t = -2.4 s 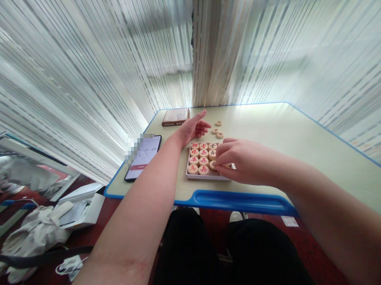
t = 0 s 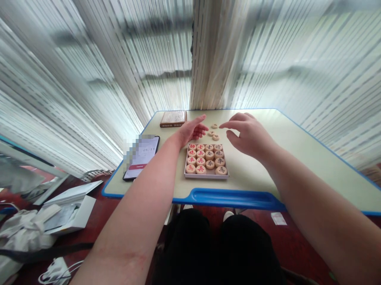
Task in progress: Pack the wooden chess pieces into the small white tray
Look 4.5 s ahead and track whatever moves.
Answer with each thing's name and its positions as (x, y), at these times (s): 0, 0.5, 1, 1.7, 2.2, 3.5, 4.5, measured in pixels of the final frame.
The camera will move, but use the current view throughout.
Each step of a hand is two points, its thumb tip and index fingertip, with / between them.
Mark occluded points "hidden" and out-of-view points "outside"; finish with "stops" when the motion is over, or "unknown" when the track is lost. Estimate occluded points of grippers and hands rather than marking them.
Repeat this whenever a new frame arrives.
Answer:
round wooden chess piece: (215, 138) (221, 139) (212, 150) (212, 158) (212, 157) (214, 141) (214, 141)
left hand: (206, 113)/(208, 130) (204, 119)/(205, 125) (206, 120)/(207, 127) (208, 118)/(207, 127) (208, 116)/(207, 127) (206, 118)/(209, 129) (211, 139)/(208, 142)
right hand: (228, 130)/(217, 130) (223, 137)/(219, 138) (211, 152)/(208, 146) (208, 165)/(208, 160) (210, 164)/(207, 161) (217, 137)/(213, 135) (213, 146)/(212, 142)

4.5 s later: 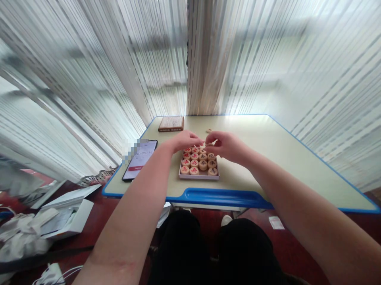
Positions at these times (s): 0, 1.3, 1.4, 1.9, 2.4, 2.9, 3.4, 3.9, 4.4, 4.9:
small white tray: (199, 163) (203, 152) (203, 151) (199, 147) stops
round wooden chess piece: (203, 165) (203, 165) (203, 165) (203, 165) (203, 165) (202, 149) stops
left hand: (205, 143)/(202, 146) (190, 128)/(189, 139) (188, 126)/(188, 136) (183, 127)/(186, 132) (183, 128)/(185, 133) (182, 123)/(187, 124) (182, 118)/(189, 129) (184, 122)/(187, 130) stops
right hand: (207, 149)/(206, 146) (221, 142)/(219, 146) (218, 137)/(216, 142) (216, 133)/(215, 136) (217, 131)/(216, 129) (204, 153)/(205, 150) (203, 156)/(203, 157) stops

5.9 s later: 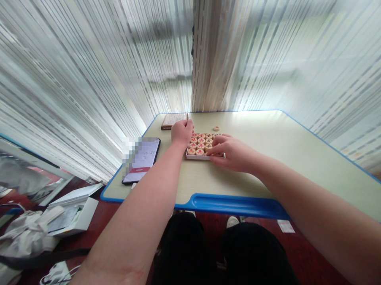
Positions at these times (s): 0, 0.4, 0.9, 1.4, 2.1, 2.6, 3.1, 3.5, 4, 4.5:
round wooden chess piece: (216, 128) (216, 128) (220, 129) (222, 126) (226, 130) (215, 133) (213, 149) (210, 153) (209, 157) (209, 152)
left hand: (191, 119)/(194, 128) (196, 120)/(197, 130) (201, 123)/(199, 133) (201, 123)/(198, 133) (201, 122)/(199, 133) (201, 122)/(198, 133) (202, 122)/(198, 134) (204, 122)/(198, 134) (206, 122)/(197, 135) (204, 119)/(199, 134)
right hand: (212, 157)/(206, 158) (220, 131)/(214, 130) (229, 136)/(218, 133) (226, 134)/(220, 121) (225, 130)/(223, 128) (215, 136)/(211, 130) (214, 151)/(213, 152) (213, 155)/(209, 153) (208, 163)/(209, 162) (207, 159)/(202, 153)

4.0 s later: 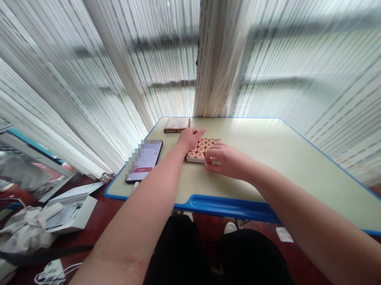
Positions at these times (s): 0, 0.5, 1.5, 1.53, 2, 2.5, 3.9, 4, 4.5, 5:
right hand: (208, 166)/(208, 165) (206, 162)/(202, 157) (208, 158)/(207, 157) (209, 157)/(207, 157) (211, 156)/(208, 158) (213, 149)/(209, 150) (207, 150)/(206, 148) (208, 150)/(206, 147) (209, 154)/(211, 132) (216, 168)/(214, 134)

